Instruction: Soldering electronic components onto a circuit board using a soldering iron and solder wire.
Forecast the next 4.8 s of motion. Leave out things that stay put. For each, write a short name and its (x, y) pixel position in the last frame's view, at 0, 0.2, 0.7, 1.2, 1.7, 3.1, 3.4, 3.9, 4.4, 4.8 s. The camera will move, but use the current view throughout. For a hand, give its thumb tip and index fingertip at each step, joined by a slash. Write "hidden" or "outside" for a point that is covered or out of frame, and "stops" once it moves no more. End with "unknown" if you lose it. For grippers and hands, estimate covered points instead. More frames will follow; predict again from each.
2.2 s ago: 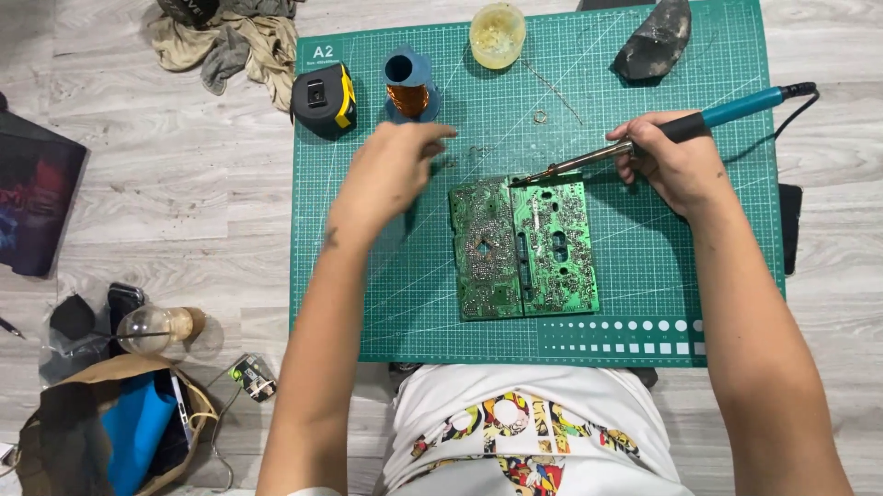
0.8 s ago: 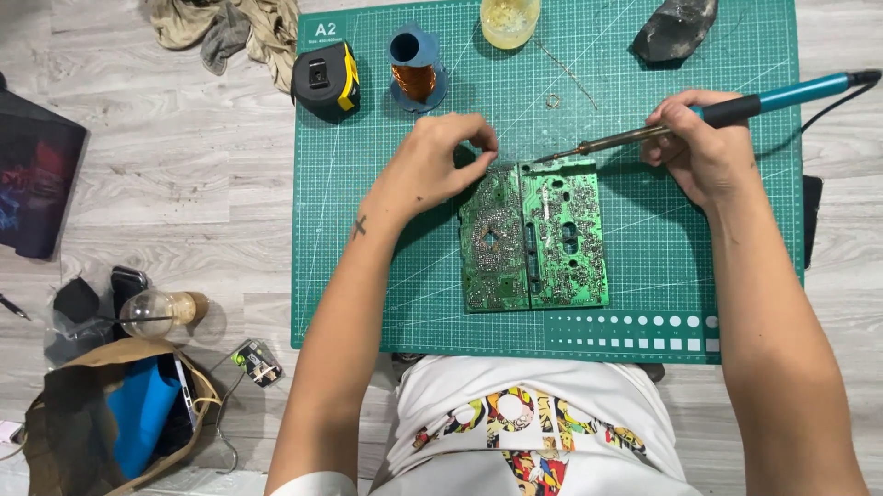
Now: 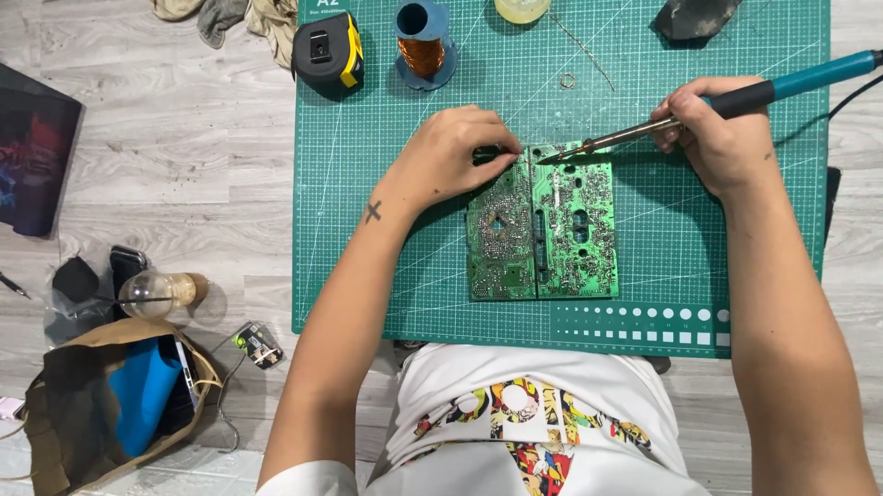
right hand: (674, 99)/(664, 109) (674, 99)/(664, 109) (708, 80)/(699, 99) (696, 82)/(687, 100) (690, 86)/(682, 102) (688, 88)/(679, 103) (688, 89)/(679, 104) (696, 85)/(682, 105) (686, 91)/(676, 108) (688, 93)/(676, 108)

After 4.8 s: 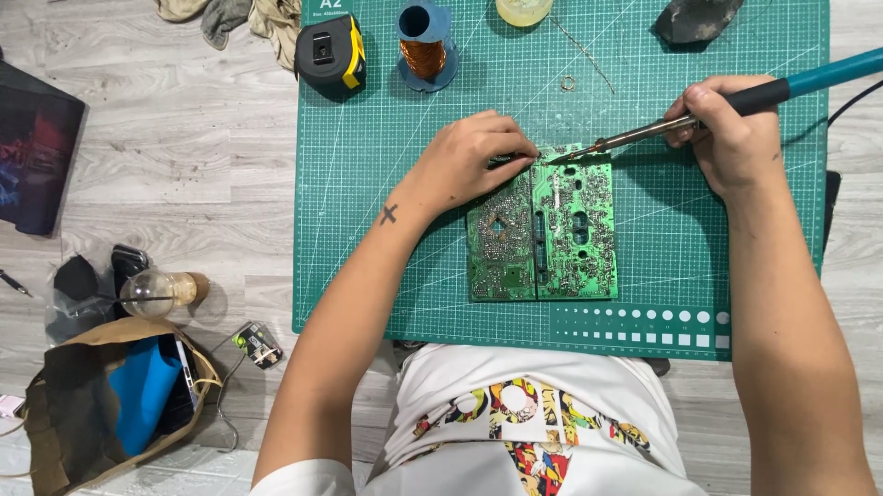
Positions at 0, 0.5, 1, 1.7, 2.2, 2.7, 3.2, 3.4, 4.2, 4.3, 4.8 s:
teal soldering iron: (724, 107) (722, 108) (723, 107) (702, 111) (694, 115) (698, 117) (708, 107) (700, 112) (680, 114) stops
short thin solder wire: (541, 160) (541, 161) (540, 159) (512, 150) (513, 156) (513, 156) (513, 155) (505, 154) stops
left hand: (526, 159)/(529, 154) (527, 159)/(530, 154) (526, 159)/(529, 154) (495, 154)/(499, 148) (495, 156)/(501, 150) (495, 157)/(502, 148) (493, 160)/(502, 152) (488, 159)/(495, 150) stops
right hand: (693, 92)/(681, 108) (692, 92)/(680, 108) (695, 92)/(683, 107) (668, 101)/(660, 109) (650, 115)/(642, 117) (648, 113)/(642, 116) (664, 103)/(655, 108) (653, 107)/(645, 110) (631, 112)/(627, 114) stops

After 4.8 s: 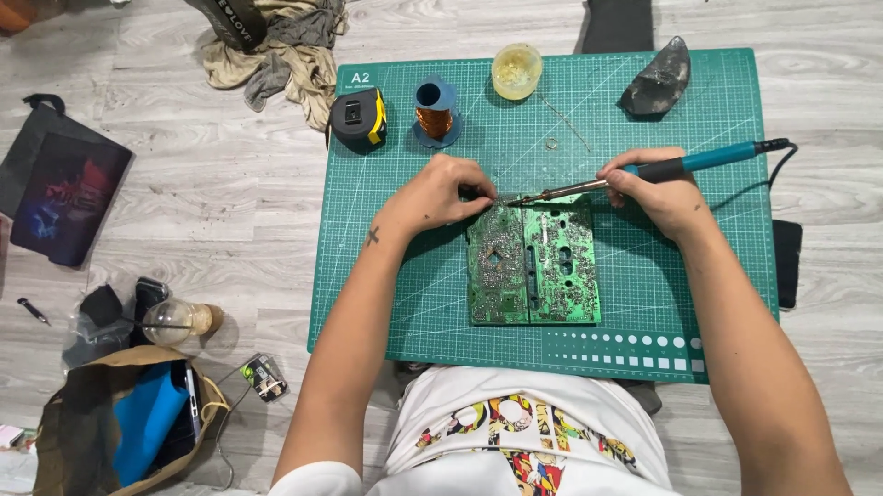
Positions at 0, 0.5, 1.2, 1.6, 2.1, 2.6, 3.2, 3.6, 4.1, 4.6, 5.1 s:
teal soldering iron: (646, 174) (641, 175) (656, 149) (664, 161) (663, 167) (658, 165) (644, 173) (646, 173) (646, 170) (647, 169) (674, 147)
right hand: (604, 173)/(601, 173) (601, 175)/(597, 176) (643, 152)/(629, 133) (641, 155)/(641, 161) (626, 160)/(621, 167) (623, 156)/(615, 166) (610, 169)/(600, 174) (610, 169)/(603, 176) (609, 169)/(602, 173) (610, 168)/(603, 171) (669, 129)/(642, 132)

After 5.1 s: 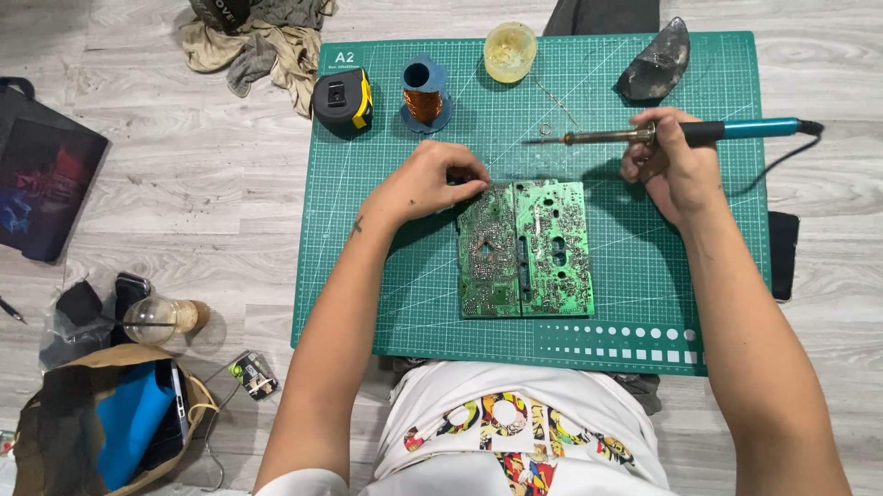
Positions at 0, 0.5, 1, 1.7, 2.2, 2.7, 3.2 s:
teal soldering iron: (669, 134) (620, 110) stops
short thin solder wire: (497, 183) (514, 163) (537, 176) (539, 179) (538, 186) stops
left hand: (479, 187)/(488, 179) (501, 162)/(504, 159) (521, 178)/(521, 174) (527, 186)/(531, 179) (533, 190)/(535, 181) (531, 187)/(531, 182) (521, 183)/(525, 179)
right hand: (664, 115)/(636, 119) (639, 119)/(608, 133) (560, 174)/(560, 146) (551, 182)/(552, 184) (547, 184)/(546, 187) stops

